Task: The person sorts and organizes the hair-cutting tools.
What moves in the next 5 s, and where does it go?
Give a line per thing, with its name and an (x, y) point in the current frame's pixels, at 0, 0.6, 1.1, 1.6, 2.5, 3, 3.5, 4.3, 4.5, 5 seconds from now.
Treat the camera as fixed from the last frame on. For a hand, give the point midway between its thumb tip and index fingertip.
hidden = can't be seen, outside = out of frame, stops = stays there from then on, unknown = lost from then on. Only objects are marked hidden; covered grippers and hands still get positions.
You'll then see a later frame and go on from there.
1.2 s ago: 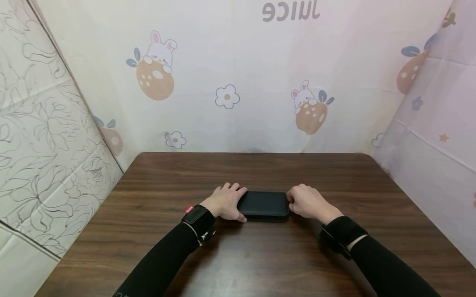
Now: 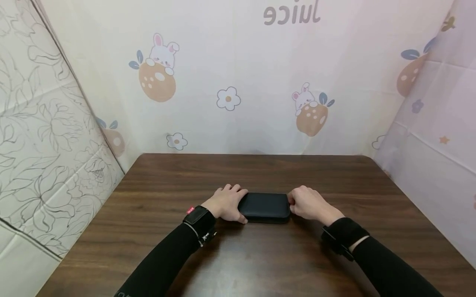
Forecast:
right hand: (303, 208) (302, 211) (301, 213) (302, 215) (302, 217) (302, 218) (301, 220) stops

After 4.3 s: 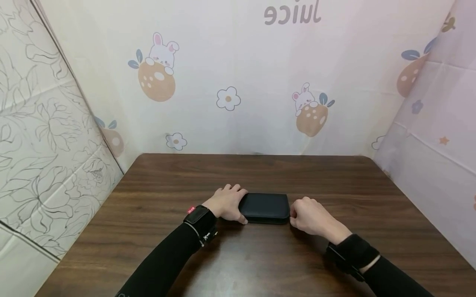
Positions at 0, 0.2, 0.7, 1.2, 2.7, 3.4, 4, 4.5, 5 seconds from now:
right hand: (301, 223) (301, 222) (301, 223) (302, 224) (300, 225) (299, 226) (292, 228) (291, 228) (287, 228)

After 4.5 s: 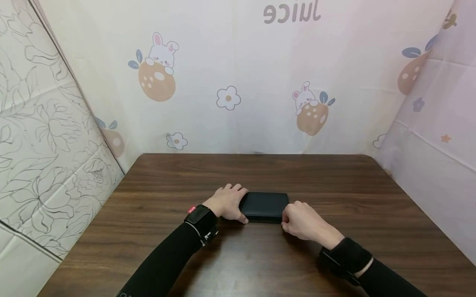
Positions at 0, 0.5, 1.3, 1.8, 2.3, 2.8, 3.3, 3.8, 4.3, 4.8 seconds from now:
right hand: (291, 227) (288, 227) (288, 228) (281, 228) (280, 228) (274, 226) (270, 226) (268, 226) (272, 229) (274, 229)

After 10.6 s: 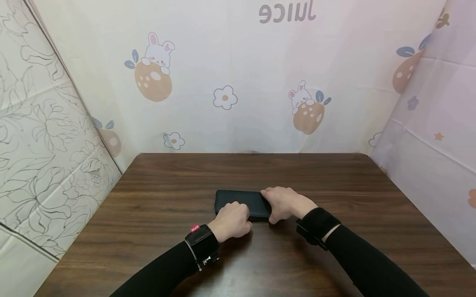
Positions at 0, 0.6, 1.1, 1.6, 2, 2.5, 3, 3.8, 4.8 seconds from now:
left hand: (252, 227) (252, 227) (252, 227) (250, 227) (250, 226) (245, 225) (244, 225) (242, 224) (237, 224)

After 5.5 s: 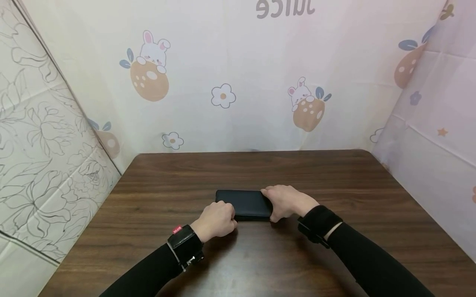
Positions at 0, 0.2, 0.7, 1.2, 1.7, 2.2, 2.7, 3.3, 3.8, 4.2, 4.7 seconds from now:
left hand: (237, 225) (237, 226) (235, 224) (232, 224) (231, 224) (232, 223) (230, 223) stops

